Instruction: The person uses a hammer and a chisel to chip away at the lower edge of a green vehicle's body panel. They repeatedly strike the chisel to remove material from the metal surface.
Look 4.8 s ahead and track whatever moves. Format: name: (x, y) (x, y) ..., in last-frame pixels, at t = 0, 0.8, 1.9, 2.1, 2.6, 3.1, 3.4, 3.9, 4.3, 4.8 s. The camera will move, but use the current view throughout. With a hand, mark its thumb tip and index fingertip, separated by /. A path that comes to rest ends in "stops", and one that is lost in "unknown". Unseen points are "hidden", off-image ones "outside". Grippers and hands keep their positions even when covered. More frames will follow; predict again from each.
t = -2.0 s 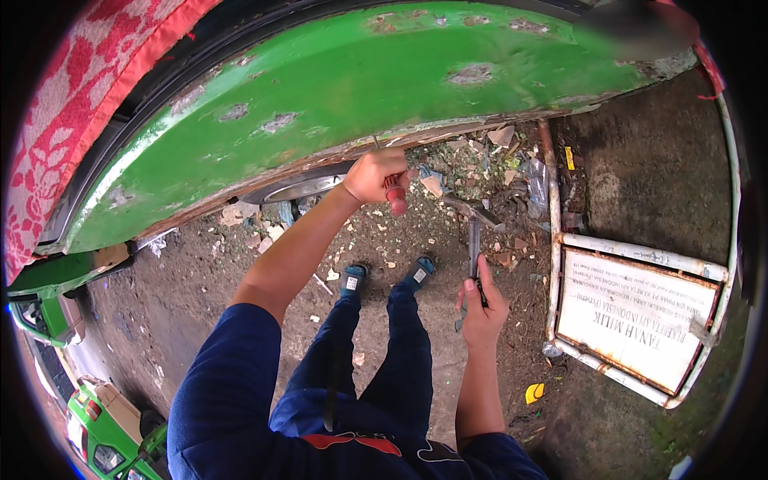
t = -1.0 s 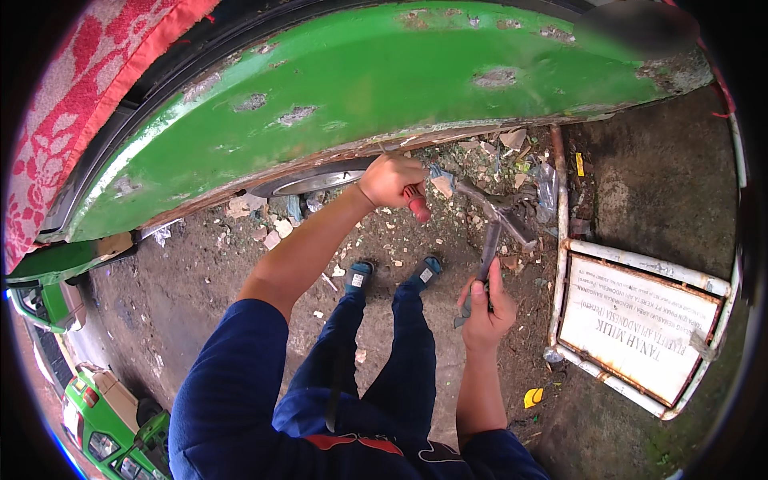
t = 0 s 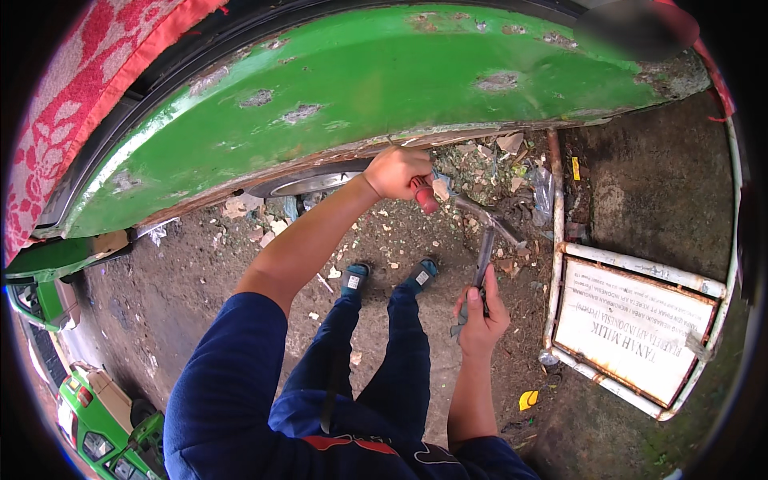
red-handled chisel: (418, 186) (423, 167) (415, 188) (420, 185) (431, 188) (442, 170) (439, 169) (416, 190) stops
metal hammer with wrapped grip: (485, 254) (485, 254) (483, 260) (484, 261) (490, 262) (512, 251) (512, 242) (502, 262) (494, 260) (492, 259)
left hand: (425, 186)/(418, 180) (428, 171)/(426, 164) (416, 191)/(418, 183) (420, 188)/(418, 181) (427, 190)/(424, 182) (439, 175)/(432, 170) (439, 176)/(430, 170) (422, 190)/(420, 185) stops
right hand: (471, 290)/(483, 266) (462, 277)/(478, 252) (468, 297)/(483, 272) (468, 297)/(483, 273) (474, 295)/(488, 272) (488, 268)/(502, 248) (494, 260)/(507, 240) (490, 282)/(502, 262) (480, 284)/(492, 263) (477, 284)/(491, 263)

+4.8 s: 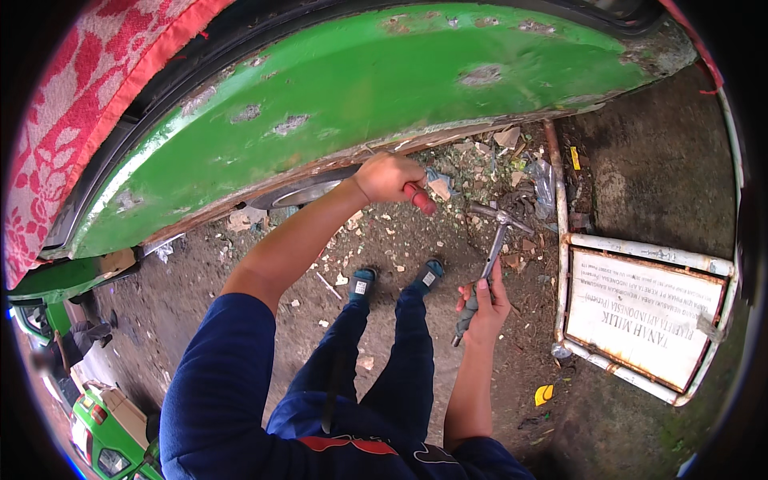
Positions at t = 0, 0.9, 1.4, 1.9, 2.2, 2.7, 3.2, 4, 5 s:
red-handled chisel: (409, 190) (416, 172) (402, 202) (391, 195) (386, 196) (397, 194) (390, 190) (401, 189) (389, 199)
metal hammer with wrapped grip: (493, 254) (503, 253) (500, 262) (493, 258) (487, 264) (451, 271) (445, 276) (457, 270) (453, 275)
left hand: (414, 192)/(412, 186) (420, 174)/(422, 169) (411, 202)/(402, 198) (406, 193)/(385, 190) (401, 195)/(383, 190) (407, 196)/(399, 190) (399, 197)/(396, 188) (403, 193)/(405, 187) (397, 206)/(393, 198)
right hand: (480, 280)/(492, 259) (472, 275)/(486, 249) (487, 289)/(498, 268) (486, 286)/(494, 264) (476, 294)/(485, 271) (434, 297)/(451, 276) (427, 303)/(444, 283) (433, 298)/(455, 273) (437, 303)/(454, 281)

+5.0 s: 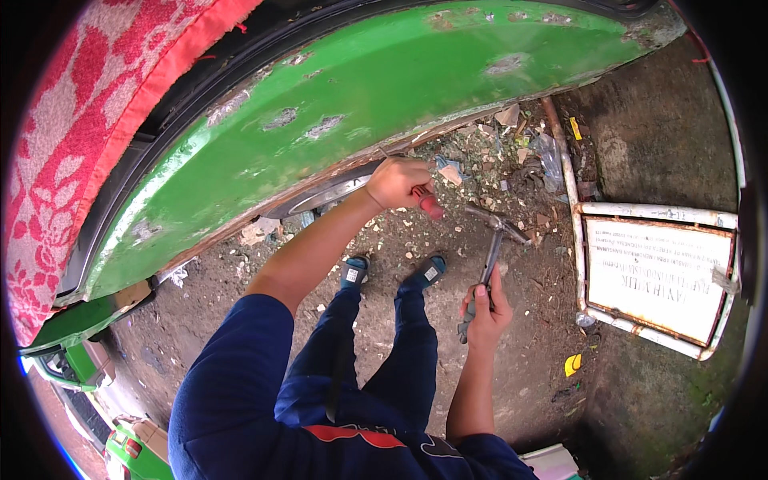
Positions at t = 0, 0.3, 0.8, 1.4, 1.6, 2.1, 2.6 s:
red-handled chisel: (418, 192) (418, 195) (420, 190) (404, 218) (420, 210) (422, 202) (431, 188)
metal hammer with wrapped grip: (491, 258) (491, 259) (465, 255) (479, 260) (481, 260) (492, 261) (502, 259)
left hand: (426, 198)/(422, 190) (427, 195)/(421, 191) (426, 193)/(424, 187) (410, 218)/(407, 213) (421, 215)/(422, 207) (420, 208)/(422, 201) (428, 195)/(427, 190)

